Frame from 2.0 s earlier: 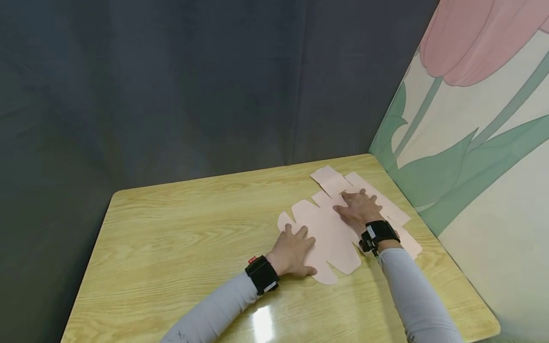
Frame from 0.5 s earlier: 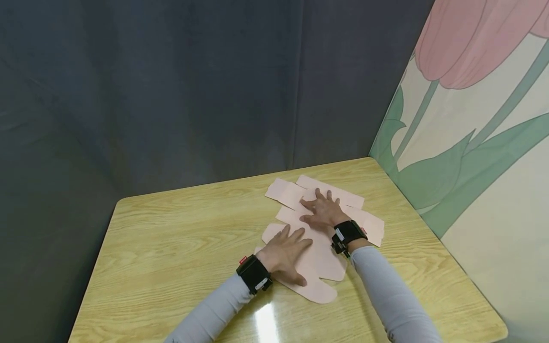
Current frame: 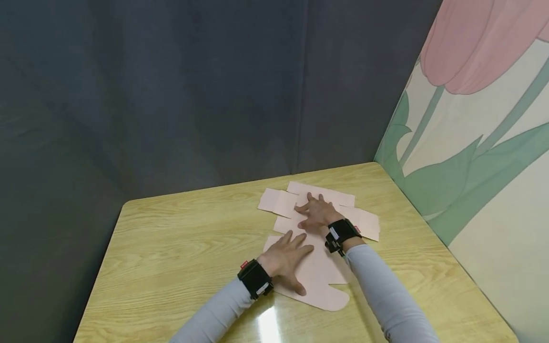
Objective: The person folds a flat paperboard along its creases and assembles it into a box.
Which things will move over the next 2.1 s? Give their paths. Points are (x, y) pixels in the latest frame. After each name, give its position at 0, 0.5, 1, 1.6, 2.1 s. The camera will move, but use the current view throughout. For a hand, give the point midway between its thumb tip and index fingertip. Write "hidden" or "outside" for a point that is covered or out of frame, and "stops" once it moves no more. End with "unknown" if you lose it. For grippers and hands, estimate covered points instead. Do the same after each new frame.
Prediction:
pink paperboard box blank: (312, 240) (303, 241) (298, 242) (289, 242) (282, 241)
left hand: (316, 271) (312, 274) (308, 275) (300, 273) (296, 269)
right hand: (303, 216) (292, 220) (290, 217) (294, 218) (286, 218)

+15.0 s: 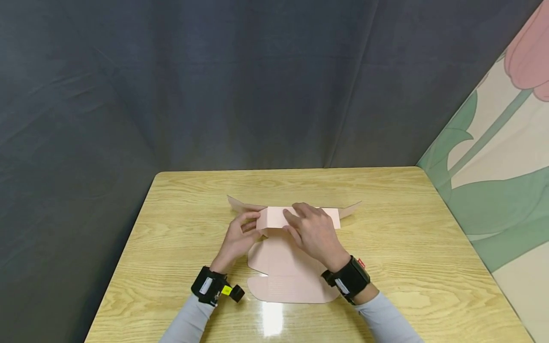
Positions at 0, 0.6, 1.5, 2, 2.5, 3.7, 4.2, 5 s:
left hand: (268, 223) (272, 224) (274, 224) (275, 225) (272, 228) (246, 211) (247, 216) (254, 226)

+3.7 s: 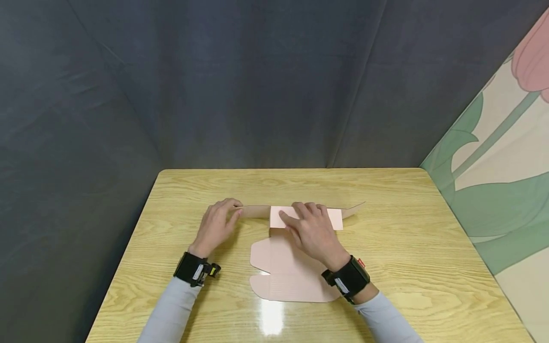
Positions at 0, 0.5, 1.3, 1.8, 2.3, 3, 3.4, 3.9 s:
left hand: (248, 210) (250, 215) (256, 225) (257, 226) (264, 229) (272, 231) stops

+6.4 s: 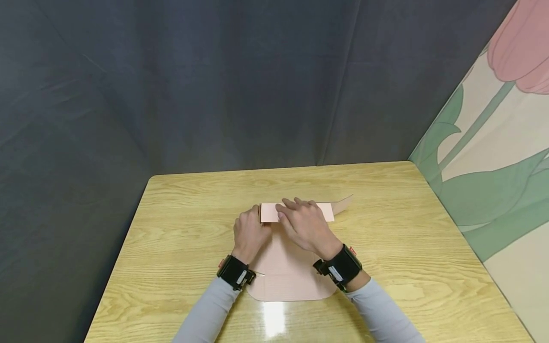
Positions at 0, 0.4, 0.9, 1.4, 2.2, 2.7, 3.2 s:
left hand: (270, 220) (270, 218) (269, 218) (283, 213) (282, 223) stops
right hand: (284, 210) (284, 210) (284, 210) (285, 212) (302, 211) (319, 222) (318, 223)

